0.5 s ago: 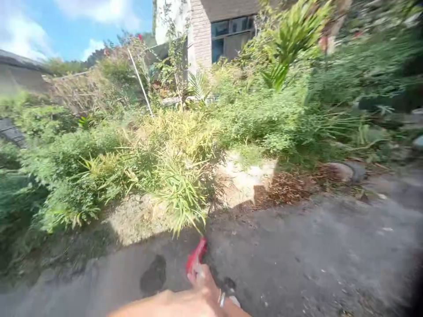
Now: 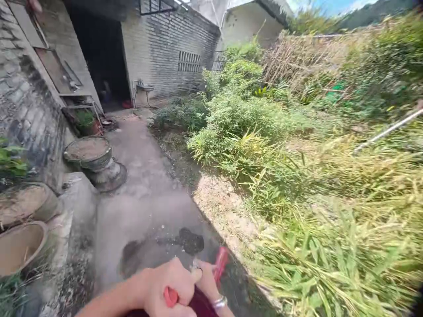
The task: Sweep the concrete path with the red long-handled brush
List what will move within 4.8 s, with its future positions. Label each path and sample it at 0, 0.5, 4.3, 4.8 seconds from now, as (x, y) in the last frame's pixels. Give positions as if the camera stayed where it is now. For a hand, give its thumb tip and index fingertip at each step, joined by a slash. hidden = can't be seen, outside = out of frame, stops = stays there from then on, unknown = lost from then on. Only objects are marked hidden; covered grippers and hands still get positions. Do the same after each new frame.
red long-handled brush: (200, 274) (136, 189) (125, 99) (131, 93)
left hand: outside/(172, 301) (122, 178)/(113, 191) unknown
right hand: (191, 272)/(196, 275) (140, 203)/(143, 202) (123, 100)/(124, 99) (134, 106)/(133, 104)

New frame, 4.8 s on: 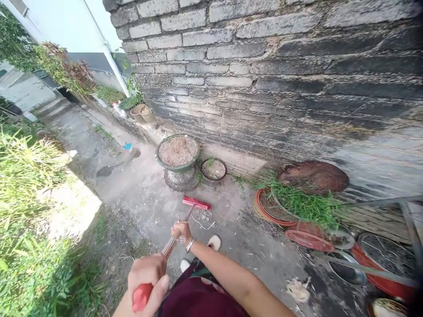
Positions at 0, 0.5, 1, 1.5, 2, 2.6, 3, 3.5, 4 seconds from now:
red long-handled brush: (174, 240) (164, 238) (130, 272) (218, 251) (236, 271) (213, 273) (160, 307) outside outside
left hand: (166, 277)/(154, 293) (134, 284)/(124, 296) outside outside outside outside outside unknown
right hand: (172, 227)/(179, 234) (171, 221)/(175, 230) (139, 248)/(146, 255) (215, 224)/(219, 233) (212, 246)/(222, 255) (209, 253)/(218, 262) (169, 290)/(176, 293) outside outside

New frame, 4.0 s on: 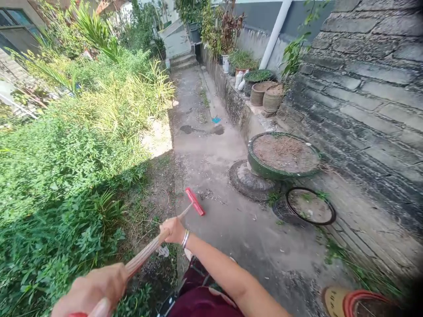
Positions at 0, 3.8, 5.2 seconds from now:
red long-handled brush: (164, 234) outside outside
right hand: (162, 233)/(166, 235) (310, 267)/(308, 267) outside

